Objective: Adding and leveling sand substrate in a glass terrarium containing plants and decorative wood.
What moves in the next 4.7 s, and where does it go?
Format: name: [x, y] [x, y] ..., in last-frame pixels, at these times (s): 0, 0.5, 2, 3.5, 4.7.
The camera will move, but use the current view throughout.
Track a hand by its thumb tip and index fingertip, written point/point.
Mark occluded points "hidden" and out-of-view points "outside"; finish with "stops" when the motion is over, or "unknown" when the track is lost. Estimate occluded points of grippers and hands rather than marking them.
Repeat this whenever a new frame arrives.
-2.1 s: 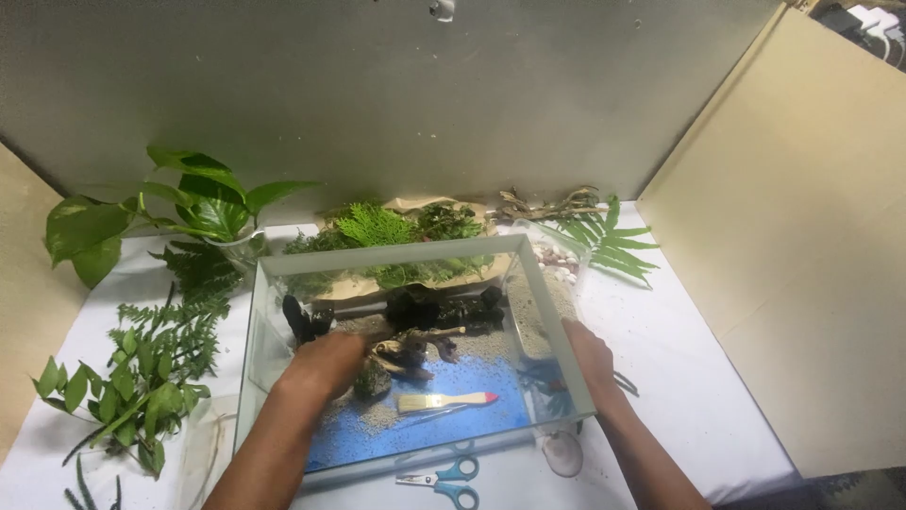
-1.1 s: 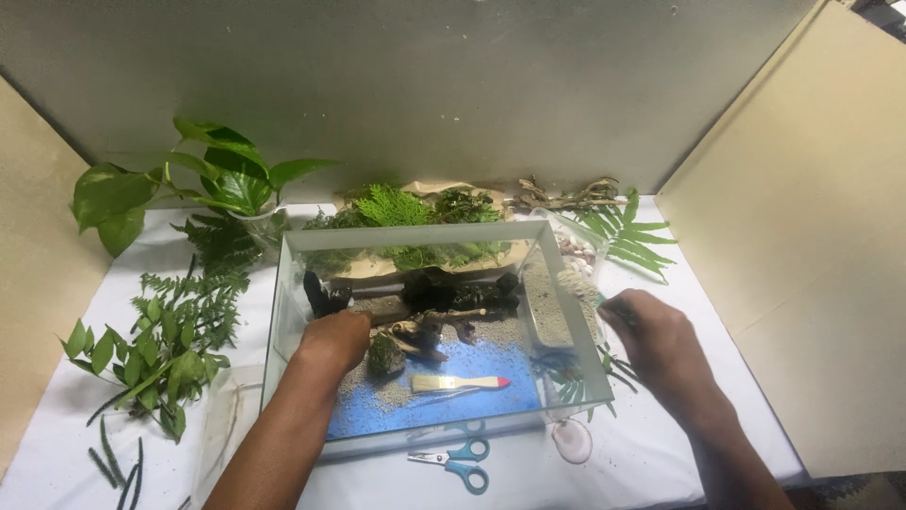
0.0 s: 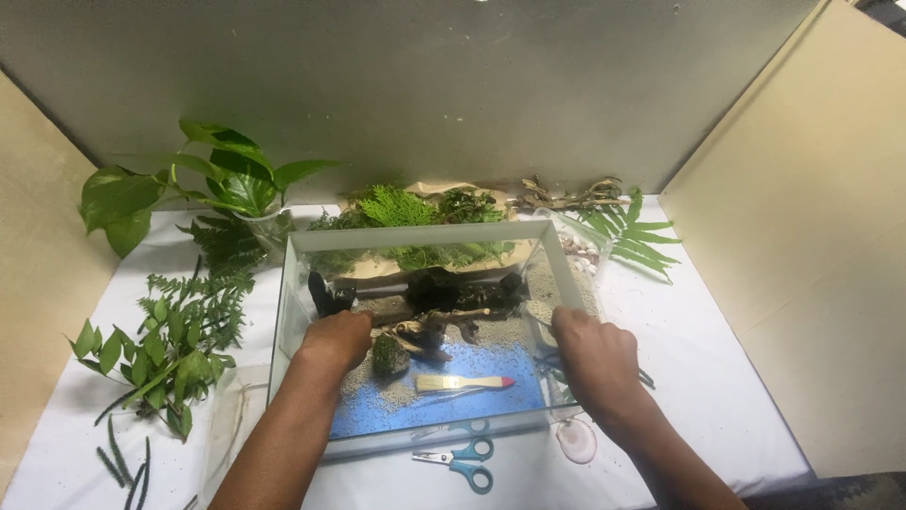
teal plastic scoop: [542, 313] [547, 311] [543, 330] hidden [513, 312]
right hand: [576, 341]/[566, 344] [573, 323]/[570, 335] [567, 342]/[562, 343] [591, 328]/[589, 335] [543, 326]/[546, 329]

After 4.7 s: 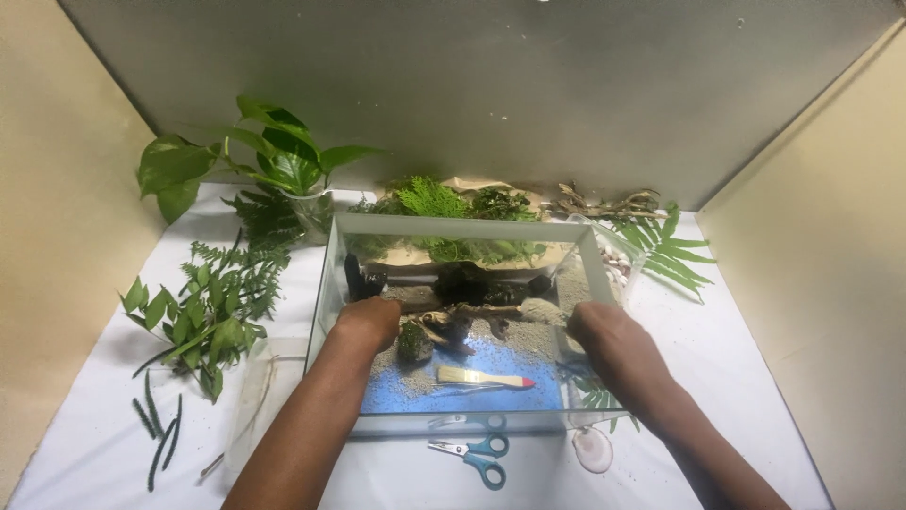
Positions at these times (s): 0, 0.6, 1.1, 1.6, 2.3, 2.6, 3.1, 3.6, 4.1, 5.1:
teal plastic scoop: [546, 313] [521, 323] [535, 326] [557, 349] [625, 263] [469, 253] [428, 244] [427, 260] [423, 265] [410, 271]
wooden paintbrush with red tip: [483, 378] [483, 378] [483, 378] [483, 378] [483, 378] [483, 378] [483, 378] [483, 381] [506, 382] [567, 217]
left hand: [388, 326]/[388, 329] [383, 324]/[387, 324] [385, 326]/[388, 328] [382, 328]/[387, 330] [430, 260]/[427, 262] [472, 253]/[493, 261] [420, 242]/[422, 257] [421, 269]/[412, 271] [417, 273]/[407, 272] [405, 279]/[396, 283]
right hand: [576, 330]/[578, 334] [536, 341]/[541, 342] [552, 348]/[546, 345] [593, 368]/[579, 356] [636, 307]/[639, 286] [497, 299]/[499, 280] [532, 350]/[531, 347] [512, 390]/[507, 382] [539, 379]/[533, 370] [588, 238]/[588, 237]

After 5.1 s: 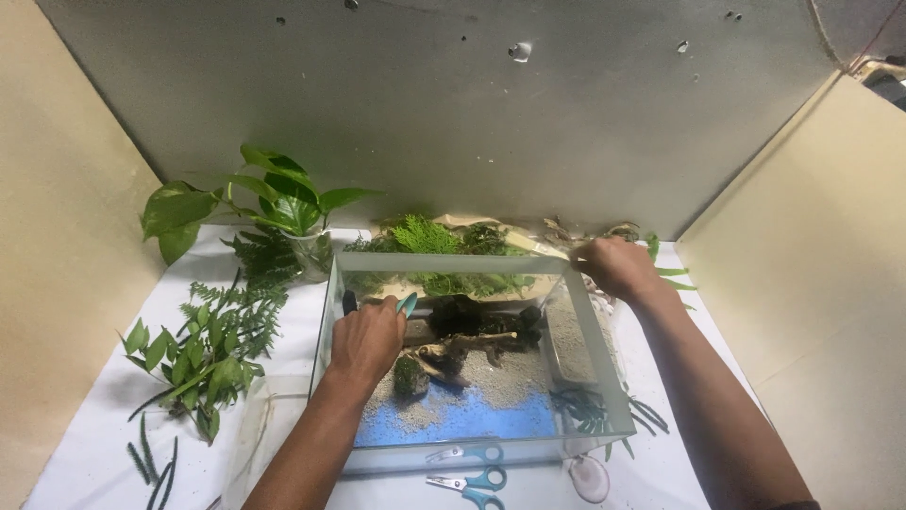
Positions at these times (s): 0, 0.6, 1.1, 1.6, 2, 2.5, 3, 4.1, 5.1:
teal plastic scoop: [406, 305] [405, 302] [402, 301] [400, 297] [407, 306] [403, 304] [419, 318] [629, 320] [616, 332]
left hand: [401, 312]/[393, 316] [400, 312]/[390, 315] [399, 312]/[389, 316] [394, 310]/[390, 310] [406, 316]/[399, 282] [400, 313]/[397, 295] [413, 314]/[412, 297] [403, 339]/[404, 324] [397, 338]/[395, 332]
right hand: [572, 269]/[573, 268] [565, 271]/[561, 247] [564, 269]/[558, 259] [570, 304]/[565, 297] [519, 428]/[516, 443] [521, 439]/[502, 426] [484, 421]/[500, 436] [649, 344]/[641, 332] [595, 353]/[595, 360]

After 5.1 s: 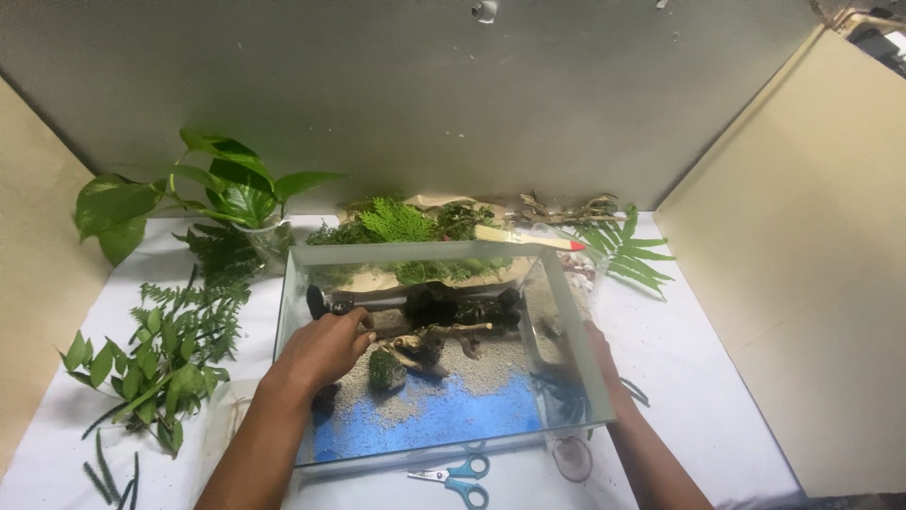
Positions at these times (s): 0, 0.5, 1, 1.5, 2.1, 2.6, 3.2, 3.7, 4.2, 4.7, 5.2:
teal plastic scoop: [597, 315] [591, 320] [614, 277] [480, 300] [432, 374] [436, 375] [434, 376] [423, 369] [413, 364] [417, 363] [450, 388]
left hand: [367, 338]/[366, 330] [365, 333]/[367, 325] [339, 345]/[364, 324] [335, 342]/[361, 321] [340, 339]/[357, 327] [345, 338]/[357, 334] [358, 336]/[355, 344] [359, 332]/[361, 329] [358, 332]/[363, 330] [360, 335]/[361, 331] [362, 313]/[366, 322]
right hand: [576, 337]/[576, 344] [605, 338]/[603, 331] [625, 303]/[633, 304] [507, 331]/[514, 341] [453, 394]/[457, 407] [453, 393]/[457, 405] [452, 397]/[453, 405] [452, 388]/[448, 392] [428, 374]/[428, 374] [443, 375]/[437, 379] [474, 400]/[471, 396]

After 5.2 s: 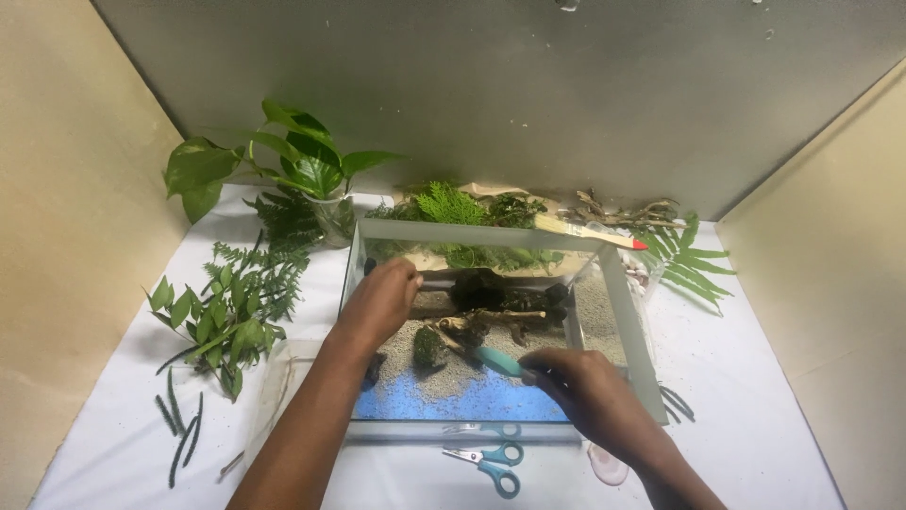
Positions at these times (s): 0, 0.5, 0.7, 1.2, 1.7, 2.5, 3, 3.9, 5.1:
teal plastic scoop: [501, 364] [675, 303] [654, 336] hidden hidden [678, 298] [510, 326] hidden hidden
left hand: [419, 285]/[421, 294] [405, 236]/[417, 254] [408, 241]/[419, 260] [411, 245]/[418, 271] [420, 297]/[423, 292] [419, 275]/[421, 273] [418, 268]/[421, 264] stops
right hand: [524, 379]/[521, 375] [696, 341]/[691, 323] [674, 347]/[672, 348] [607, 329]/[605, 333] [641, 340]/[636, 342] [697, 331]/[705, 327] [541, 361]/[544, 348] [424, 364]/[428, 372] [418, 371]/[419, 376]

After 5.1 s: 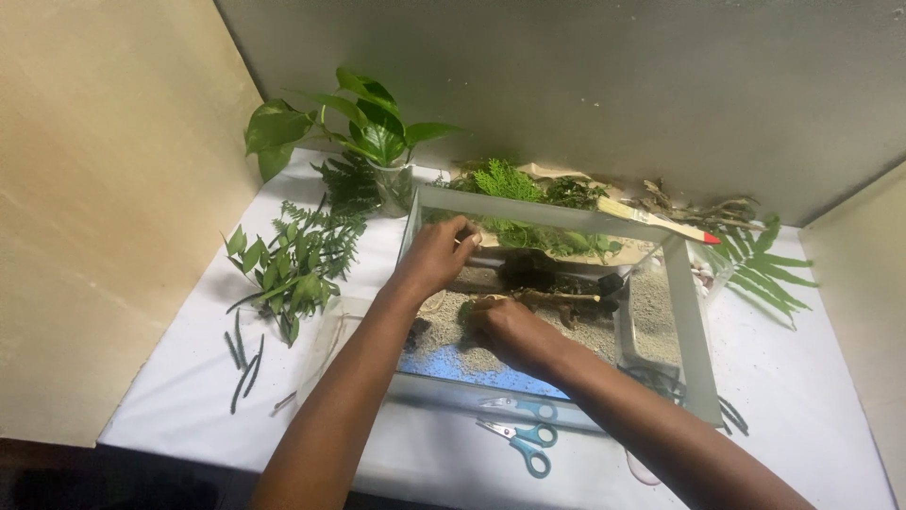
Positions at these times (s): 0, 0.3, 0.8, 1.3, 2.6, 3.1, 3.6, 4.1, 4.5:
teal plastic scoop: hidden hidden hidden [478, 354] [704, 300] [649, 333] stops
left hand: [474, 241]/[475, 239] [473, 243]/[475, 242] [476, 249]/[477, 248] [477, 252]/[477, 251] [482, 250]/[477, 252] [484, 252]/[483, 252] [466, 275]/[469, 268] [458, 266]/[462, 262] [462, 263]/[466, 260]
right hand: [465, 341]/[466, 346] [493, 339]/[494, 345] [514, 343]/[512, 351] [491, 357]/[493, 364] [736, 342]/[737, 340] [698, 345]/[694, 336] [712, 282]/[698, 283] [701, 278]/[670, 270] [681, 280]/[675, 276]

